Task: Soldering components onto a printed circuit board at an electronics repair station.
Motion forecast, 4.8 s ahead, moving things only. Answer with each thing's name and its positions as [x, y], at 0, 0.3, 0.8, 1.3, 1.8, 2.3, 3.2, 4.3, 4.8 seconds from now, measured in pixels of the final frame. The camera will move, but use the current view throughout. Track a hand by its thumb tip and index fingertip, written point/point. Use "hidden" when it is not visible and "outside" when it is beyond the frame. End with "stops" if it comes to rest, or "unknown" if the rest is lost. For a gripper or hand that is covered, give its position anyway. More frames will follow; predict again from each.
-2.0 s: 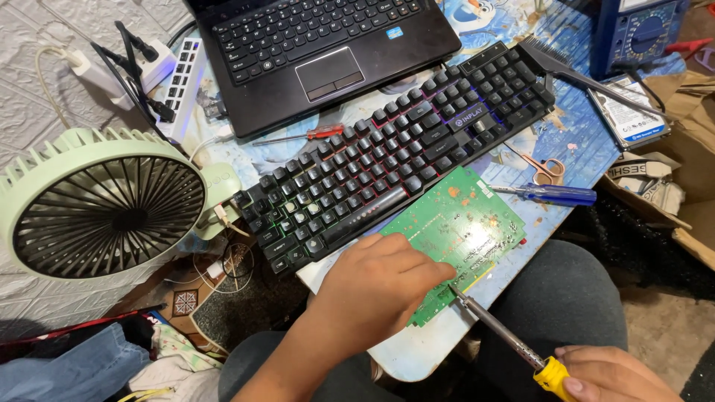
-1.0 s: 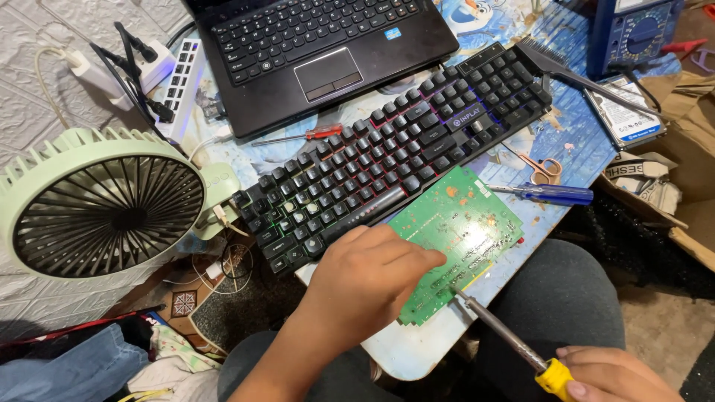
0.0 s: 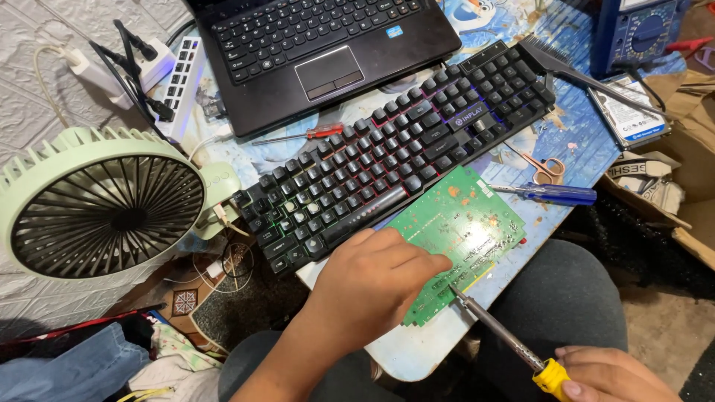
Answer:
yellow-handled soldering iron: [537, 365] [538, 364] [540, 361] [538, 361] [539, 362] [538, 362] [541, 360] [540, 360] [554, 384]
right hand: [568, 398]/[554, 374] [570, 400]/[553, 376] outside/[561, 374] outside/[557, 372] outside/[562, 373] outside/[561, 376] [574, 396]/[561, 375] outside/[565, 374] outside/[573, 380]

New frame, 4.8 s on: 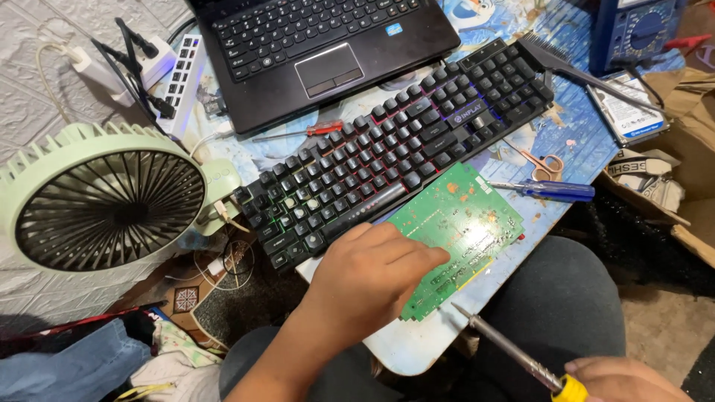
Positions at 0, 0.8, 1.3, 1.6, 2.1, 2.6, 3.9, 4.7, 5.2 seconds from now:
yellow-handled soldering iron: [552, 381] [595, 350] [557, 347] [554, 351] [546, 351] [544, 352] stops
left hand: [423, 260]/[443, 259] [429, 265]/[446, 264] [430, 268]/[451, 268] stops
right hand: [590, 399]/[571, 376] outside/[629, 362] [592, 379]/[579, 348] [588, 384]/[577, 352] [580, 385]/[572, 355] [578, 392]/[573, 362] [577, 392]/[571, 363] [568, 400]/[567, 369] [568, 399]/[565, 368]

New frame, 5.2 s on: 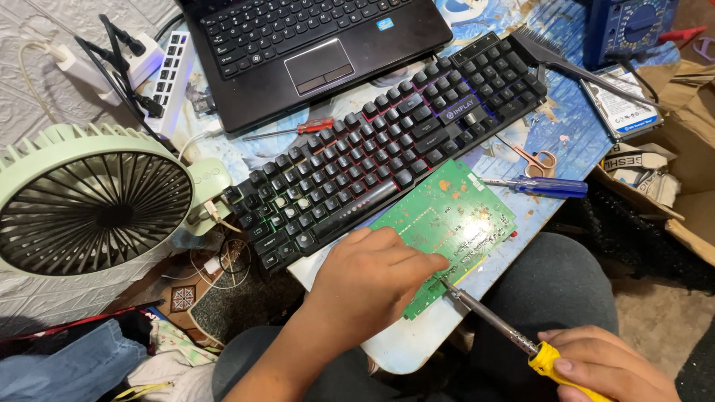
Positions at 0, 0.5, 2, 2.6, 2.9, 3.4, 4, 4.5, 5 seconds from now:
left hand: [423, 270]/[442, 266] [420, 269]/[441, 265] [409, 253]/[426, 248] [392, 260]/[414, 253] [390, 258]/[416, 256] [393, 259]/[419, 257] [397, 258]/[420, 261] [397, 259]/[419, 263] [395, 266]/[418, 266]
right hand: [559, 394]/[556, 363] [555, 395]/[550, 367] [562, 382]/[561, 348] [568, 378]/[565, 348] [564, 381]/[564, 349] [564, 383]/[564, 350] [565, 380]/[565, 348] [560, 385]/[560, 349] [550, 390]/[556, 357]

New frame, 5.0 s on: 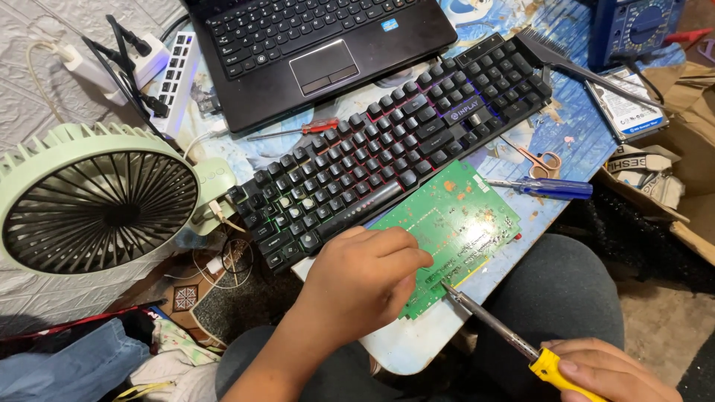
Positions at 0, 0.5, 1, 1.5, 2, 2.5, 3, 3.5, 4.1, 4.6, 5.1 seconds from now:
yellow-handled soldering iron: [534, 354] [543, 355] [540, 355] [533, 352] [573, 317] [606, 293] [563, 310] [612, 317] [625, 301] [581, 318] [588, 311]
solder wire: hidden hidden hidden hidden hidden hidden [525, 386] [535, 373] [537, 401] outside [538, 399]
left hand: [400, 268]/[424, 267] [402, 268]/[425, 267] [403, 265]/[424, 270] [408, 259]/[415, 261] [399, 255]/[418, 252] [414, 332]/[426, 317] [519, 378]/[525, 374] [534, 376]/[527, 362] outside outside/[530, 387] outside/[527, 393]
right hand: [556, 393]/[561, 360] [570, 386]/[570, 354] [567, 390]/[567, 357] [564, 392]/[562, 355] [618, 365]/[607, 327] [651, 364]/[625, 326] [553, 396]/[572, 364] [572, 374]/[604, 359] [591, 355]/[624, 344] [569, 384]/[586, 372] [577, 370]/[591, 361]

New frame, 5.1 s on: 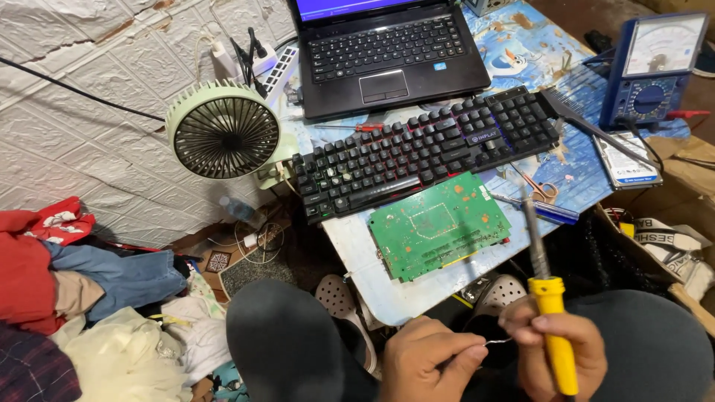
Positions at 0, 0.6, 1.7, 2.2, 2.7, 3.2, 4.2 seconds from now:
yellow-handled soldering iron: [545, 288] [571, 277] [548, 276] [523, 270] [521, 276] [524, 280] [502, 286]
green circuit board: [438, 226] [438, 226] [438, 226] [443, 229] [446, 240] [445, 250] [437, 240]
solder wire: [489, 343] [446, 302] [368, 248] [384, 236] [388, 250] [391, 261] [384, 255]
left hand: [481, 344]/[481, 338] [439, 302]/[435, 311] [358, 248]/[365, 250] [376, 237]/[380, 243] [377, 251]/[384, 254] [380, 263]/[386, 268] [372, 258]/[380, 260]
right hand: [527, 333]/[540, 328] [569, 339]/[573, 303] [509, 315]/[532, 301] [467, 322]/[502, 294] [453, 324]/[495, 298] [452, 324]/[500, 300] [438, 333]/[477, 307]

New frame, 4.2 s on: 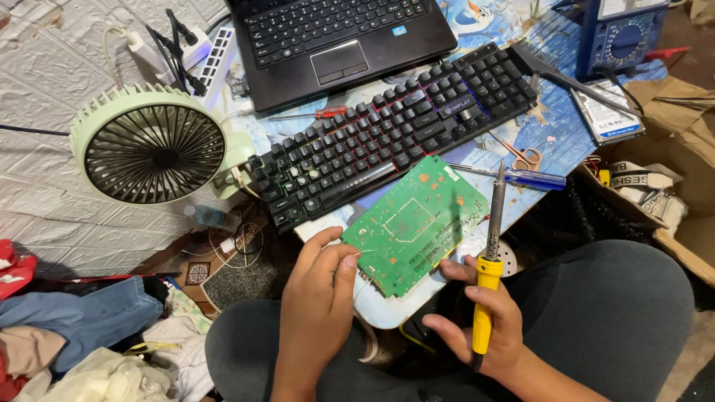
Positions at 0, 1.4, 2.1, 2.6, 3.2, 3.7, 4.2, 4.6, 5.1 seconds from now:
yellow-handled soldering iron: [489, 266] [474, 282] [540, 293] [533, 291] [544, 268] [529, 261] [517, 257] [520, 279] [495, 288]
solder wire: [361, 252] [338, 267] [356, 274] [368, 272] [350, 279] [344, 271] [332, 276] [341, 280] [340, 278]
left hand: [347, 260]/[358, 258] [330, 278]/[332, 269] [351, 277]/[350, 274] [363, 277]/[364, 277] [353, 275]/[354, 276] [346, 267]/[345, 269] [339, 266]/[338, 270] [338, 278]/[339, 284] [339, 278]/[340, 286]
right hand: [430, 324]/[467, 294] [504, 358]/[496, 286] [583, 329]/[568, 289] [575, 310]/[554, 281] [588, 292]/[567, 264] [589, 290]/[556, 258] [575, 268]/[546, 247] [574, 294]/[549, 270] [545, 305]/[517, 278]

